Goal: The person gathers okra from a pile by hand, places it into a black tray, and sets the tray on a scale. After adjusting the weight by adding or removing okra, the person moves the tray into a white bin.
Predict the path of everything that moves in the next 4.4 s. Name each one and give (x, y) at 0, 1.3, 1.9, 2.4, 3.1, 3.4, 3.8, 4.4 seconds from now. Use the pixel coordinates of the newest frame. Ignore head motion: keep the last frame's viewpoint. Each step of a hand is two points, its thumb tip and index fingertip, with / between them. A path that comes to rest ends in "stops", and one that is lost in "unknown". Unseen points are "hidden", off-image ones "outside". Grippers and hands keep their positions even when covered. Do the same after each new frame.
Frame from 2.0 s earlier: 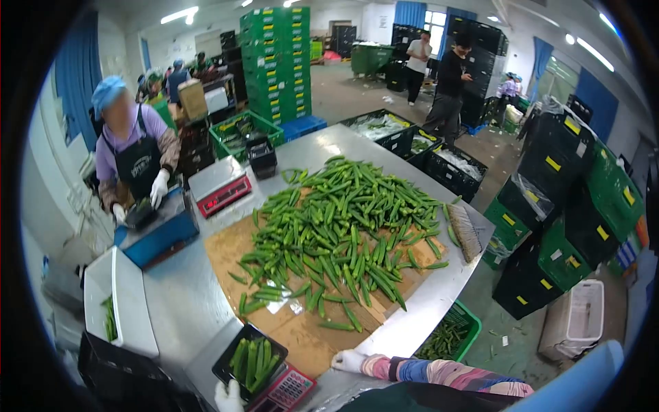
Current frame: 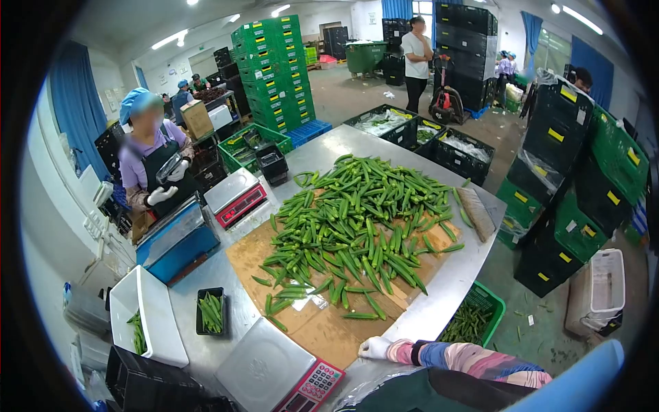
bunch of okra: hidden (366, 311) (365, 263) (366, 272) (369, 271) (385, 273) (387, 235) (400, 227)

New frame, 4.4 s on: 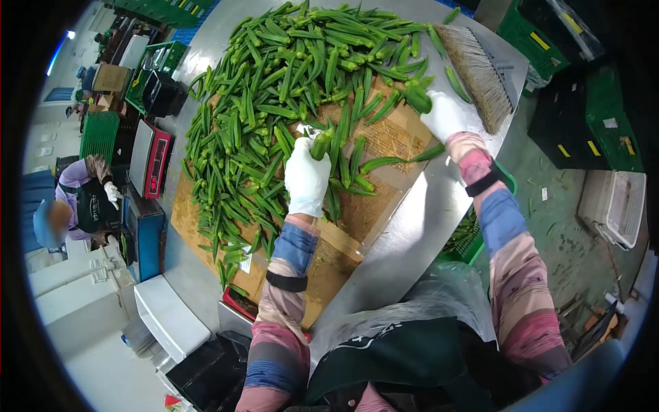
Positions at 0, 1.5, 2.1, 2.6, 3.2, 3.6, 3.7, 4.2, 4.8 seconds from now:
bunch of okra: (320, 145) (388, 224) (347, 240) (362, 237) (273, 304) (241, 347) stops
left hand: (327, 154)/(314, 147) (383, 236)/(389, 218) (342, 248)/(351, 220) (325, 258)/(337, 235) (246, 337)/(233, 315) (216, 362)/(214, 348) (215, 366)/(213, 352) (231, 389)/(233, 381) (244, 367)/(242, 362)
right hand: (424, 114)/(428, 98) (399, 243)/(395, 226) (410, 116)/(422, 105) (367, 249)/(359, 230) (261, 333)/(260, 313) (229, 365)/(233, 353) (233, 366)/(235, 359) (311, 318)/(311, 314) (291, 334)/(293, 332)

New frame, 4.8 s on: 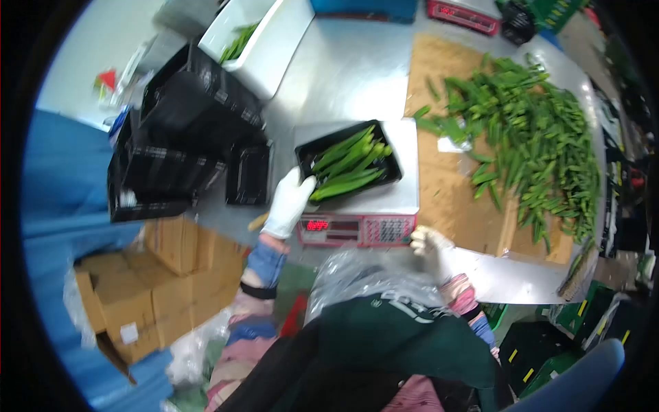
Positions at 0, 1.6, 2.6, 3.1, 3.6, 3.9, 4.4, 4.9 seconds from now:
black plastic tray: (348, 162) (352, 56) stops
black plastic tray: (248, 173) (248, 173) (248, 173) (275, 169) (309, 165) (332, 162) (357, 173) (361, 162)
bunch of okra: (348, 164) (353, 57) stops
left hand: (313, 178)/(315, 170) (264, 199)/(262, 195) (259, 195)/(260, 191) unknown
right hand: (429, 232)/(417, 229) (431, 237)/(421, 229) (443, 253)/(437, 246) unknown

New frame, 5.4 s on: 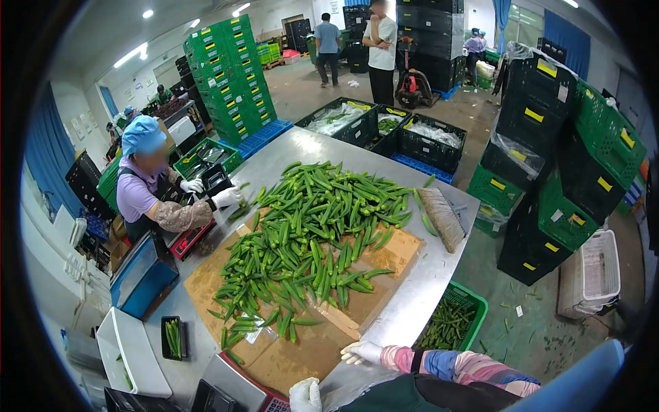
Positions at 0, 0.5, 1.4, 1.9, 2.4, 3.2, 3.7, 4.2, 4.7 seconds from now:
left hand: (315, 389)/(313, 381) (320, 382)/(316, 379) (323, 380)/(318, 378) (323, 380)/(318, 377) (324, 381)/(319, 378) (326, 381)/(321, 379) (326, 383)/(321, 380) (325, 380)/(322, 378) (297, 287)/(287, 276)
right hand: (345, 349)/(340, 352) (351, 342)/(346, 346) (355, 342)/(348, 345) (355, 342)/(348, 345) (354, 342)/(349, 346) (354, 342)/(348, 345) (353, 343)/(348, 346) (354, 342)/(346, 346) (351, 262)/(349, 251)

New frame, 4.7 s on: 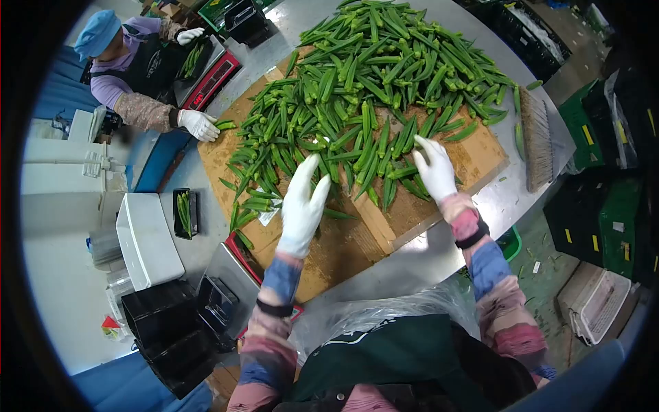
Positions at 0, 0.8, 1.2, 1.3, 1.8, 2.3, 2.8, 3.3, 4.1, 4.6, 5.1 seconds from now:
knife with wooden handle: hidden (239, 341) (239, 341) (239, 341) (239, 341) (239, 341) (239, 341) (239, 341) (239, 341) (233, 351) (222, 367)
bunch of okra: hidden hidden hidden hidden (371, 252) (372, 275) (370, 282) (370, 284) (224, 363) (244, 338) (203, 373)
left hand: (327, 182)/(316, 161) (366, 274)/(354, 241) (316, 279)/(303, 264) (315, 280)/(308, 268) (365, 268)/(363, 247) (389, 283)/(395, 270) (386, 290)/(391, 267) (382, 284)/(388, 269) (231, 357)/(230, 350) (247, 345)/(245, 341) (215, 371)/(214, 362)
right hand: (414, 155)/(416, 138) (412, 256)/(407, 231) (440, 261)/(439, 244) (438, 258)/(434, 244) (419, 254)/(420, 251) (429, 276)/(418, 275) (411, 287)/(399, 280) (406, 296)/(399, 281) (342, 304)/(336, 297) (321, 322)/(318, 311) (279, 351)/(269, 327)

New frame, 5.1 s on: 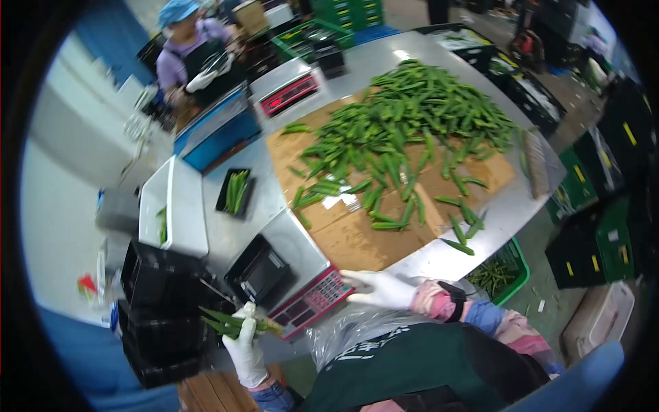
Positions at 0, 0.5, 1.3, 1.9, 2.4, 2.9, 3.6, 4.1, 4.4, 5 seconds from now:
knife with wooden handle: (263, 322) (445, 224) (493, 230) (513, 203) stops
bunch of okra: (233, 324) (433, 213) (491, 221) (381, 194) (402, 216) (444, 221) (433, 228) (418, 226) (409, 222) (393, 226)
handful of okra: hidden hidden hidden hidden (475, 204) (475, 204) (463, 209) (470, 215) (453, 225) (455, 225)
left hand: (255, 321)/(256, 312) (445, 217)/(449, 210) (498, 207)/(502, 209) (398, 201)/(391, 194) (417, 223)/(413, 218) (460, 224)/(458, 222) (446, 234)/(443, 231) (429, 230)/(426, 228) (419, 224)/(416, 220) (386, 230)/(392, 217)
right hand: (351, 296)/(344, 269) (453, 254)/(451, 238) (504, 242)/(505, 242) (511, 219)/(518, 213) (483, 215)/(484, 218) (486, 212)/(478, 210) (465, 213)/(469, 203) (471, 219)/(475, 210) (455, 230)/(460, 223) (458, 229)/(460, 216)

